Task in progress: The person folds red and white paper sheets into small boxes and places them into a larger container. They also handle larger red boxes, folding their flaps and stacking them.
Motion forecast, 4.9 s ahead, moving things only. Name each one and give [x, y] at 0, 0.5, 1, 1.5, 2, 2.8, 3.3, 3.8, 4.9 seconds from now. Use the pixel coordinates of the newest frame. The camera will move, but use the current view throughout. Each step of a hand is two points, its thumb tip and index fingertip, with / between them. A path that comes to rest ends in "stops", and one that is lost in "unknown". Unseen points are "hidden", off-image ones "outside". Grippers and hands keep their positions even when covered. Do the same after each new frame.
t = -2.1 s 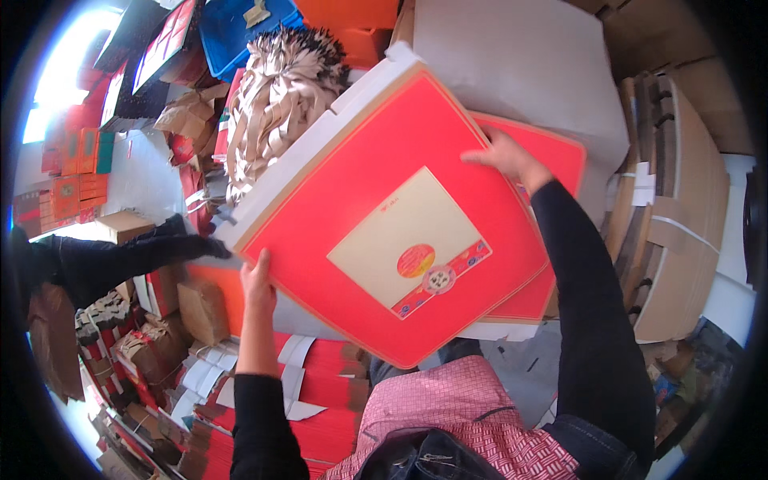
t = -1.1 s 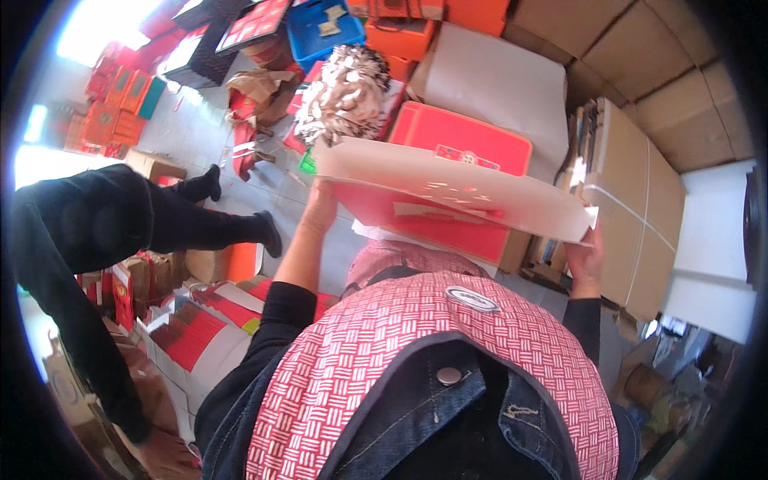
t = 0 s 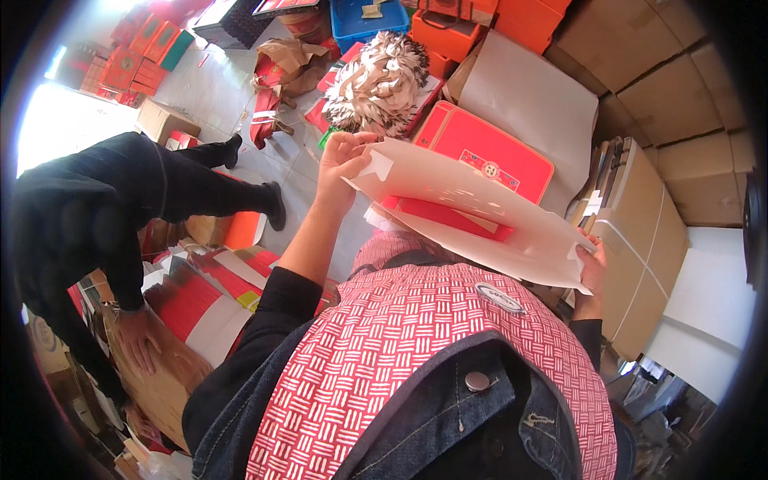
red and white cardboard gift box: [466, 214] [465, 215] [473, 224] [472, 218] [471, 209] [480, 219] [475, 219] [476, 223] [472, 231]
left hand: [368, 156]/[364, 147] [372, 177]/[377, 160] [313, 144]/[328, 147] [335, 180]/[361, 157] [370, 165]/[368, 149] [368, 185]/[366, 154] [362, 175]/[375, 155] [346, 148]/[359, 153] [405, 214]/[416, 178]
right hand: [577, 246]/[582, 236] [583, 258]/[588, 232] [579, 302]/[580, 251] [577, 261]/[587, 247] [570, 260]/[590, 235] [565, 254]/[596, 235] [562, 254]/[577, 233] [597, 263]/[576, 252] [524, 274]/[524, 227]

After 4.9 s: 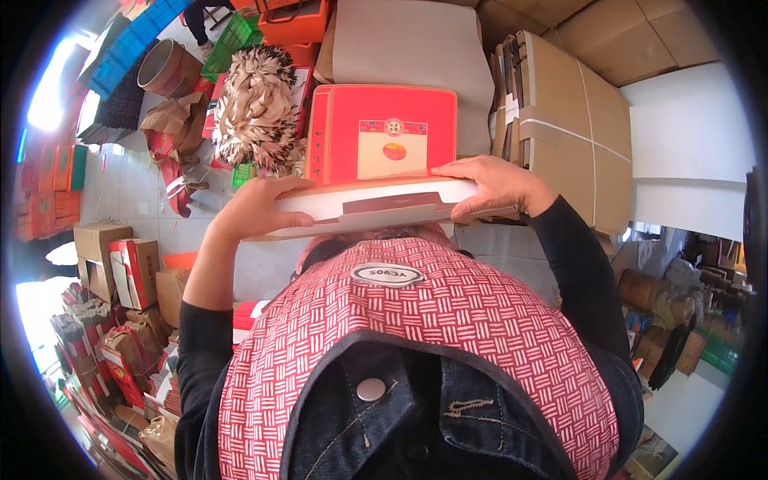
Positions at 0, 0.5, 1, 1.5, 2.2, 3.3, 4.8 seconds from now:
red and white cardboard gift box: [382, 206] [379, 202] [366, 204] [371, 206] [367, 199] [377, 194] [367, 209]
left hand: [309, 225]/[306, 184] [308, 211]/[309, 180] [312, 203]/[319, 163] [317, 216]/[334, 187] [274, 200]/[276, 176] [275, 205]/[279, 175] [289, 228]/[276, 219]
right hand: [455, 221]/[436, 173] [442, 208]/[429, 165] [441, 206]/[424, 163] [443, 200]/[422, 167] [478, 195]/[476, 161] [458, 193]/[449, 152] [422, 211]/[429, 197]

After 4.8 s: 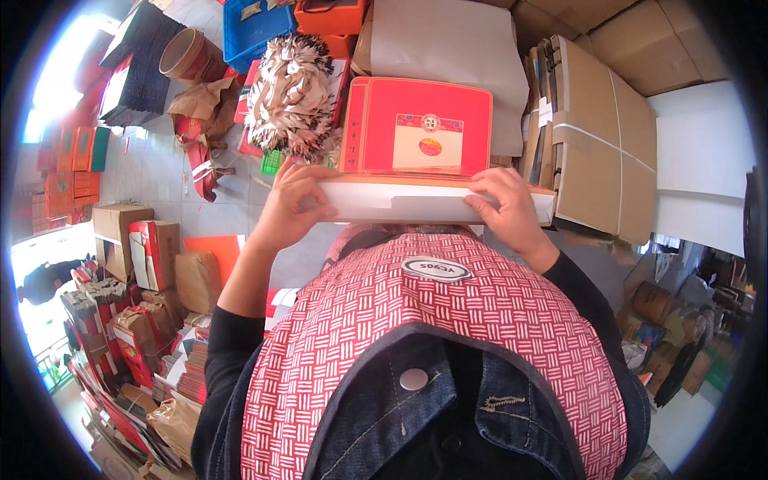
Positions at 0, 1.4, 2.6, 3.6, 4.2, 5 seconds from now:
red and white cardboard gift box: [414, 200] [422, 197] [416, 190] [438, 190] [430, 190] [421, 189]
left hand: [333, 214]/[320, 204] [332, 204]/[331, 173] [387, 194]/[391, 159] [380, 216]/[391, 182] stops
right hand: [467, 206]/[475, 193] [450, 215]/[441, 196] [439, 214]/[427, 197] [497, 202]/[500, 178] [484, 226]/[484, 189] [478, 216]/[478, 174]

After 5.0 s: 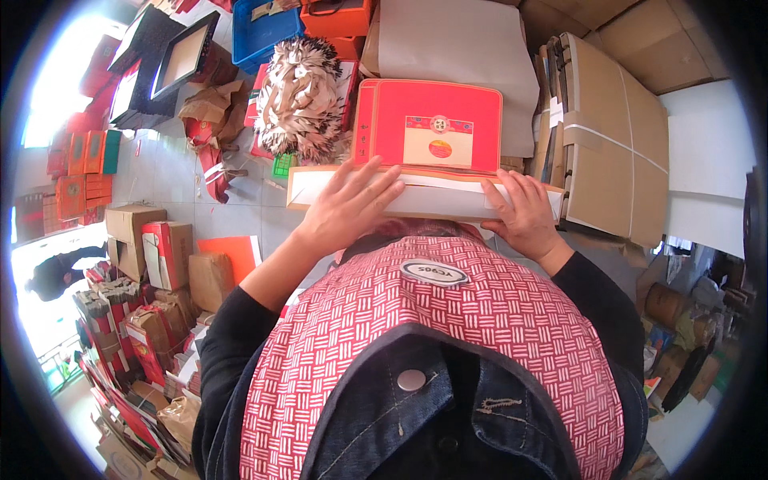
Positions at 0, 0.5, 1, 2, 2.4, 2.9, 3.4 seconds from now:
red and white cardboard gift box: [426, 197] [423, 195] [422, 194] [430, 202] [430, 202] [421, 200] [414, 174]
left hand: [382, 222]/[398, 184] [377, 214]/[382, 178] [391, 193]/[382, 158] [392, 198]/[401, 173] [398, 215]/[405, 178] [384, 210]/[386, 164] [364, 191]/[357, 139]
right hand: [485, 223]/[484, 181] [487, 220]/[486, 176] [487, 220]/[485, 176] [488, 217]/[487, 183] [481, 227]/[484, 188] [488, 218]/[483, 188] [484, 210]/[477, 160]

